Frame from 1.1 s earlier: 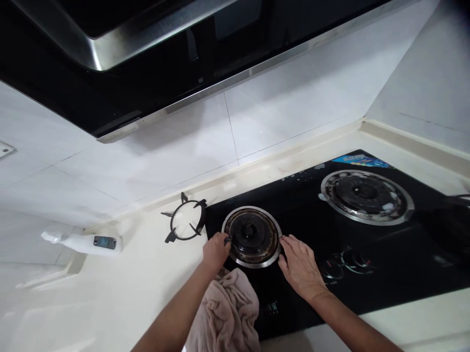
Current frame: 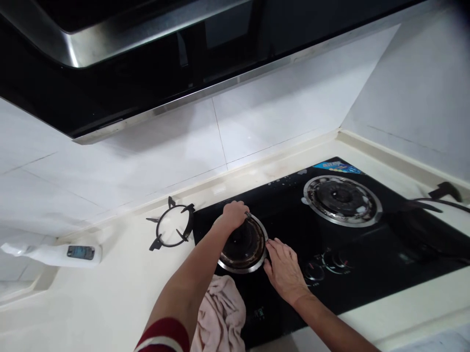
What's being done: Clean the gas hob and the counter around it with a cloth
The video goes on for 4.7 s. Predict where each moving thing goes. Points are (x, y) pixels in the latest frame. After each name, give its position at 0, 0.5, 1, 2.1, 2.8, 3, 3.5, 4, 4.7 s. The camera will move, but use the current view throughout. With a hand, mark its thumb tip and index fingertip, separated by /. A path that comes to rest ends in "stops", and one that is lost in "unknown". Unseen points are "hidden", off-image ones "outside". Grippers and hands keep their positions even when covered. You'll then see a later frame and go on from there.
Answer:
steel wool scourer: (247, 214) (263, 228) (222, 215) (248, 261) (260, 247) (264, 242) (239, 213) (264, 248) (218, 226)
left hand: (246, 214)/(248, 214) (262, 228)/(263, 231) (223, 217)/(224, 215) (241, 259)/(244, 251) (227, 303)/(231, 288) (227, 303)/(231, 290) (227, 306)/(231, 296) (228, 304)/(232, 296) (231, 306)/(233, 296)
right hand: (268, 259)/(262, 244) (270, 258)/(263, 244) (271, 258)/(264, 245) (275, 264)/(271, 254) (262, 248)/(263, 242) (263, 244)/(265, 243) (239, 214)/(241, 213) (260, 252)/(264, 250) (219, 225)/(219, 225)

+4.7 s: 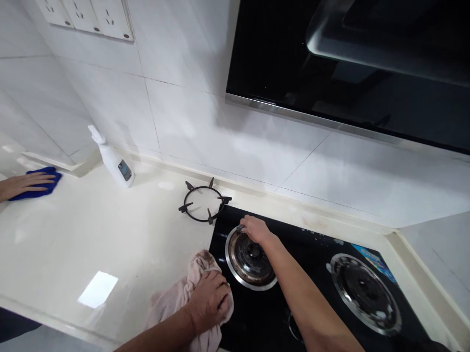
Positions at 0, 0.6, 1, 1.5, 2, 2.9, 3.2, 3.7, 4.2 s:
steel wool scourer: (242, 229) (261, 232) (234, 234) (240, 231) (236, 235) (276, 263) (263, 280) (246, 276) (246, 264)
right hand: (243, 228)/(242, 228) (262, 233)/(260, 234) (236, 237)/(233, 238) (241, 234)/(239, 234) (239, 234)/(238, 237) (276, 264)/(276, 265) (265, 281)/(265, 284) (247, 280)/(246, 283) (247, 272)/(242, 270)

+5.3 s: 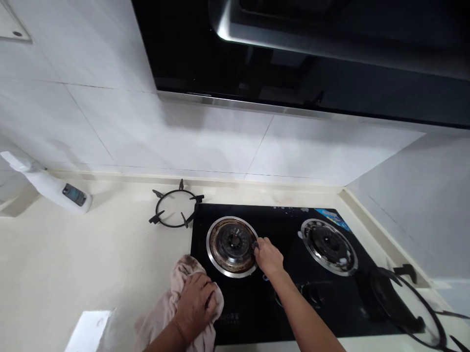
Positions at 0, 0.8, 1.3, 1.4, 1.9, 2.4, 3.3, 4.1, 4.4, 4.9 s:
steel wool scourer: (256, 245) (206, 246) (244, 225) (248, 225) (209, 232) (222, 220) (218, 222) (253, 235) (253, 266) (259, 245)
right hand: (257, 247)/(256, 247) (210, 252)/(210, 256) (245, 226)/(245, 226) (247, 225)/(245, 225) (212, 229)/(211, 229) (220, 221)/(220, 223) (216, 225)/(215, 226) (254, 237)/(253, 237) (256, 266)/(254, 267) (260, 245)/(259, 248)

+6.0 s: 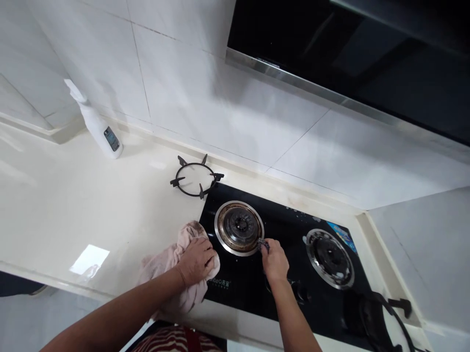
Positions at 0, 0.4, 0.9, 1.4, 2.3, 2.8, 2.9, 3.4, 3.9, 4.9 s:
steel wool scourer: (263, 244) (222, 246) (230, 252) (234, 252) (243, 252) (226, 239) (239, 247) (252, 252) (233, 245) (220, 222)
left hand: (213, 260)/(216, 259) (213, 260)/(217, 259) (214, 260)/(217, 259) (214, 261)/(216, 260) (213, 260)/(216, 260) (211, 258)/(216, 257) (211, 259)/(216, 257) (213, 260)/(216, 259) (218, 251)/(220, 245) (222, 227)/(220, 218)
right hand: (262, 248)/(260, 247) (227, 252)/(224, 253) (235, 256)/(232, 256) (235, 258)/(235, 249) (244, 253)/(242, 247) (229, 247)/(225, 241) (241, 256)/(234, 249) (252, 257)/(246, 248) (235, 246)/(232, 238) (254, 266)/(254, 255)

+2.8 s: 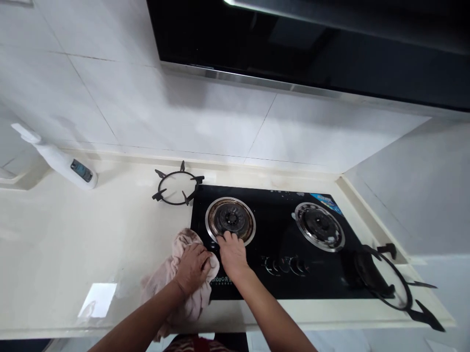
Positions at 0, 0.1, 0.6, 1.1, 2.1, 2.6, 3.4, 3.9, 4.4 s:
steel wool scourer: (220, 238) (234, 242) (247, 243) (226, 241) (211, 223) (215, 231) (217, 230) (213, 227) (230, 197)
left hand: (208, 261)/(213, 258) (209, 261)/(213, 258) (211, 261)/(214, 260) (213, 251)/(214, 245) (213, 227)/(210, 219) (213, 233)/(213, 230) (217, 233)/(213, 232) (212, 230)/(212, 227) (228, 198)/(230, 198)
right hand: (224, 245)/(220, 240) (238, 250)/(230, 245) (248, 247)/(241, 241) (227, 242)/(224, 235) (252, 256)/(250, 245) stops

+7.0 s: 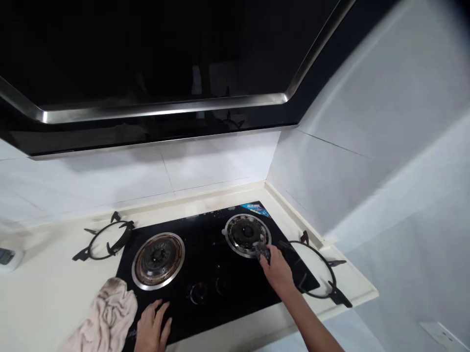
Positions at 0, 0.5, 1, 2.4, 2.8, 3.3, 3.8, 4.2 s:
steel wool scourer: (262, 252) (256, 252) (251, 257) (262, 253) (265, 232) (241, 216) (230, 225) (256, 220)
right hand: (262, 256)/(263, 247) (259, 255)/(260, 252) (251, 259)/(252, 257) (264, 254)/(263, 250) (270, 235)/(267, 234) (240, 216)/(240, 218) (232, 226)/(230, 228) (259, 222)/(258, 225)

